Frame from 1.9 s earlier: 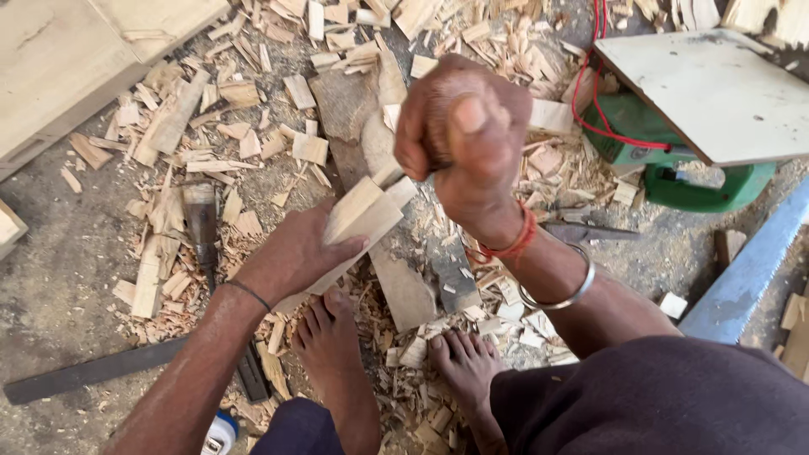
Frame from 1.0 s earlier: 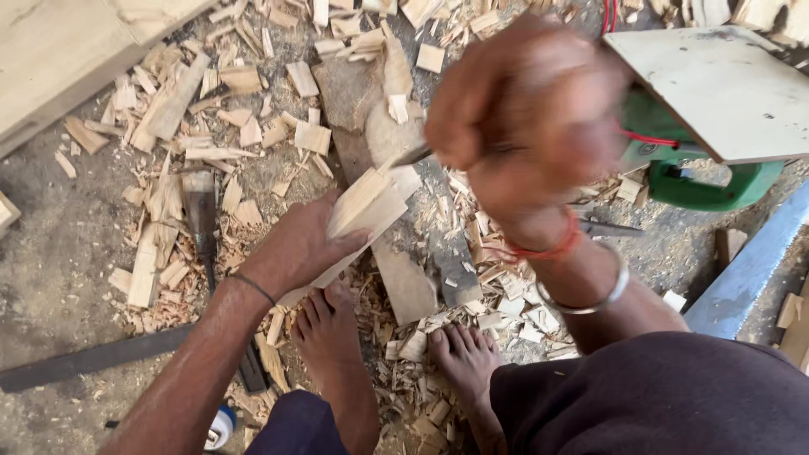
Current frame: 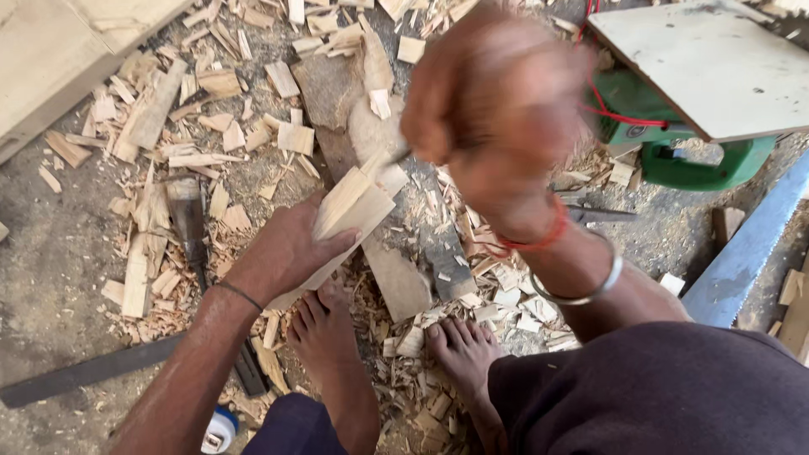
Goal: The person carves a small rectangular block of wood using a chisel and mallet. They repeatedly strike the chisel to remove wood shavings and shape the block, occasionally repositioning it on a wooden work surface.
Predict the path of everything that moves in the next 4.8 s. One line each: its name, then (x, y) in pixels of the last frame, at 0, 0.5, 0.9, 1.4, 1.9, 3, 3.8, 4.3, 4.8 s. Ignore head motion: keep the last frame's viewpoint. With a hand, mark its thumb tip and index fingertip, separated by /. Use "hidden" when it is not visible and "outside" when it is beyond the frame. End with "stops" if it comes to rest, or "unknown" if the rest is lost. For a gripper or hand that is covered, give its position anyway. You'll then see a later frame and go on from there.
chisel with worn wooden handle: (458, 124) (433, 121) (454, 106) (419, 117) (423, 133) (416, 130) (432, 120) (481, 105) (400, 143)
right hand: (493, 106)/(419, 126) (448, 101)/(414, 134) (446, 90)/(424, 123) (442, 56)/(420, 104) (438, 76)/(421, 120) (434, 84)/(405, 108) (482, 80)/(431, 100) (533, 122)/(458, 126) (463, 88)/(429, 137)

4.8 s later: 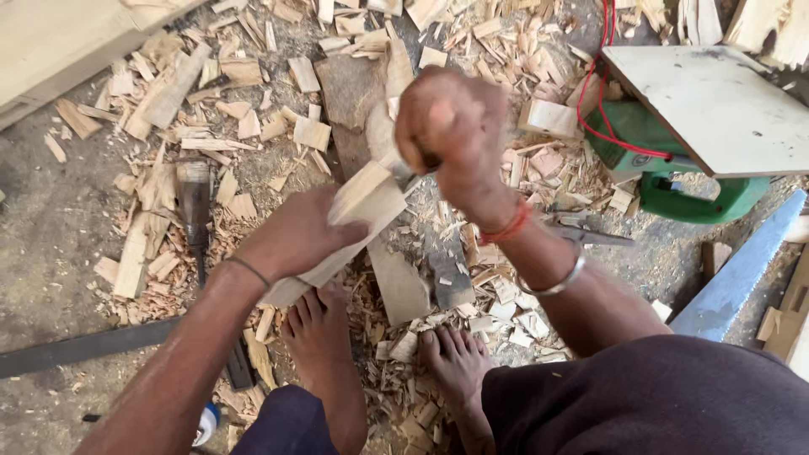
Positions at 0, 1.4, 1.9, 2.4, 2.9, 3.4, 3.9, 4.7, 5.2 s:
small rectangular wood block: (356, 215) (350, 224) stops
chisel with worn wooden handle: (430, 145) (436, 138) (451, 126) (496, 112) (447, 132) (454, 137) (511, 114) (429, 158) (466, 151)
left hand: (364, 230)/(345, 213) (359, 240)/(336, 215) (358, 240)/(333, 209) (363, 239)/(339, 202) (361, 244)/(332, 209) (359, 238)/(335, 207) (356, 245)/(325, 204) (359, 249)/(325, 206) (358, 242)/(336, 213)
right hand: (504, 98)/(454, 143) (473, 96)/(439, 130) (495, 71)/(439, 115) (514, 108)/(455, 139) (502, 80)/(439, 121) (460, 117)/(489, 95) (593, 54)/(493, 79) (488, 98)/(467, 101) (488, 139)/(454, 160)

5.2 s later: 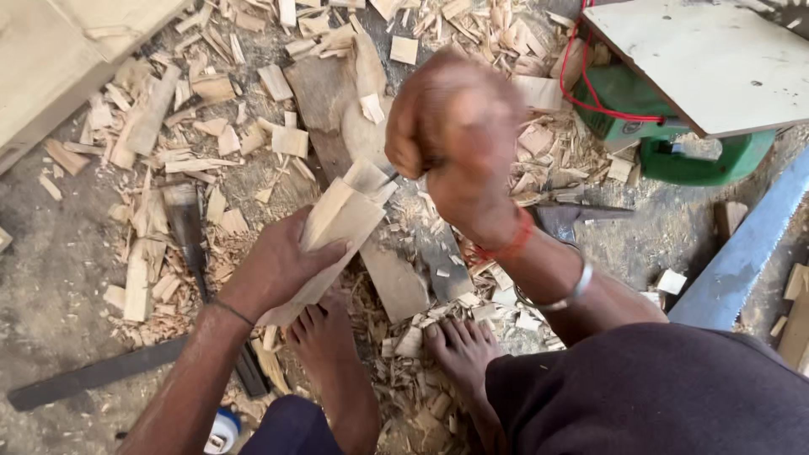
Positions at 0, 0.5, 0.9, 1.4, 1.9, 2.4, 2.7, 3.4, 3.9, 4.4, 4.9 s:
small rectangular wood block: (338, 231) (336, 232) (337, 233) (340, 232) (342, 232) (281, 211) (290, 242) (318, 257) (321, 285) stops
chisel with worn wooden handle: (435, 145) (398, 156) (381, 172) (423, 144) (434, 157) (428, 166) (417, 160) (418, 170) (406, 172) stops
left hand: (349, 245)/(327, 217) (346, 248)/(324, 223) (346, 250)/(326, 220) (349, 247)/(331, 218) (358, 240)/(337, 212) (313, 216)/(307, 198) (315, 263)/(314, 214) (318, 286)/(330, 244) (296, 266)/(322, 278) (290, 266)/(315, 257) (317, 254)/(329, 258)
right hand: (453, 131)/(426, 155) (441, 114)/(400, 150) (401, 120)/(381, 139) (440, 121)/(392, 126) (462, 120)/(437, 146) (462, 135)/(436, 142) (440, 125)/(419, 131) (432, 143)/(412, 146) (425, 148)/(407, 152) (419, 152)/(401, 156) (420, 153)/(404, 155)

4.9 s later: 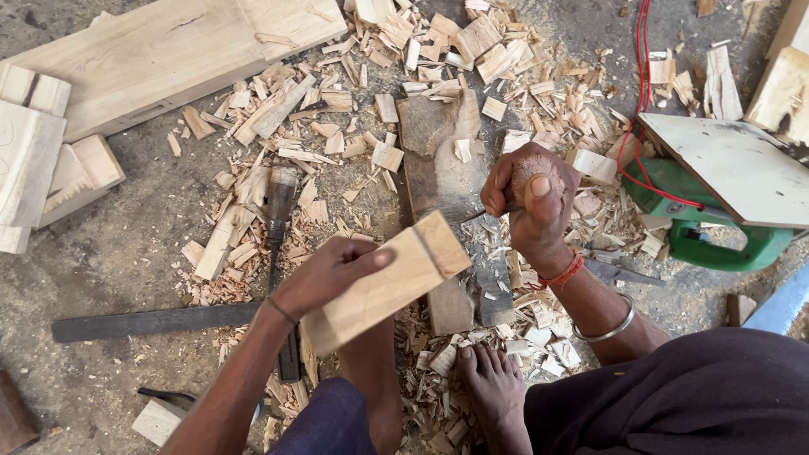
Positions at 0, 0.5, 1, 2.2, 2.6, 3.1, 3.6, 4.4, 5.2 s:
small rectangular wood block: (383, 282) (425, 236) (423, 231) (510, 274) stops
chisel with worn wooden handle: (516, 193) (562, 184) (618, 234) (549, 193) (531, 190) (541, 191) (521, 182) (522, 214) (531, 218)
adze hammer with wooden handle: (607, 272) (607, 272) (607, 272) (587, 299) (592, 289) (648, 259) (755, 211) (672, 214) (576, 309)
left hand: (384, 258)/(382, 269) (424, 217)/(396, 221) (414, 205)/(406, 193) (595, 232)/(575, 172) (570, 228)/(545, 185) (571, 223)/(562, 175) (566, 202)/(530, 202) (553, 230)/(523, 219) (574, 217)/(560, 197)
right hand: (542, 178)/(506, 184) (592, 178)/(560, 158) (614, 220)/(617, 207) (579, 343)/(595, 330) (584, 329)/(579, 330) (633, 265)/(628, 304) (674, 214)/(685, 260) (611, 265)/(634, 250) (570, 311)/(556, 340)

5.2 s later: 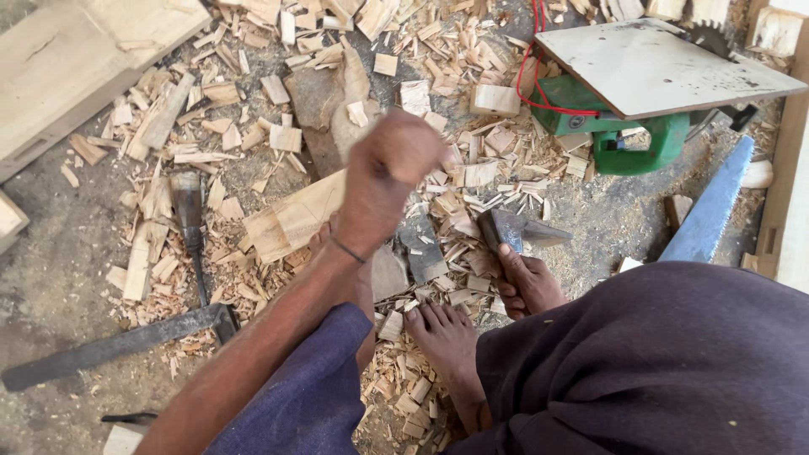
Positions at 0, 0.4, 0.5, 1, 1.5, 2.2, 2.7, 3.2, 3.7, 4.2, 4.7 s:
small rectangular wood block: (308, 214) (308, 214) (308, 214) (308, 214) (338, 185) (337, 185) (332, 184) stops
chisel with worn wooden handle: (398, 158) (377, 140) (384, 116) (472, 108) (429, 92) (434, 93) (415, 106) (427, 105) (459, 115) (423, 127) (448, 117)
left hand: (433, 146)/(426, 130) (442, 149)/(414, 135) (434, 137)/(406, 97) (375, 154)/(356, 119) (323, 223)/(297, 196) (322, 224)/(298, 185) stops
right hand: (505, 246)/(499, 277) (507, 257)/(512, 277) (511, 242)/(517, 245) (462, 44)/(455, 71) (398, 43)/(397, 61) (403, 42)/(412, 90) (403, 61)/(416, 78) (409, 71)/(421, 66) (417, 121)/(441, 97) (408, 105)/(411, 102) (430, 98)/(430, 99)

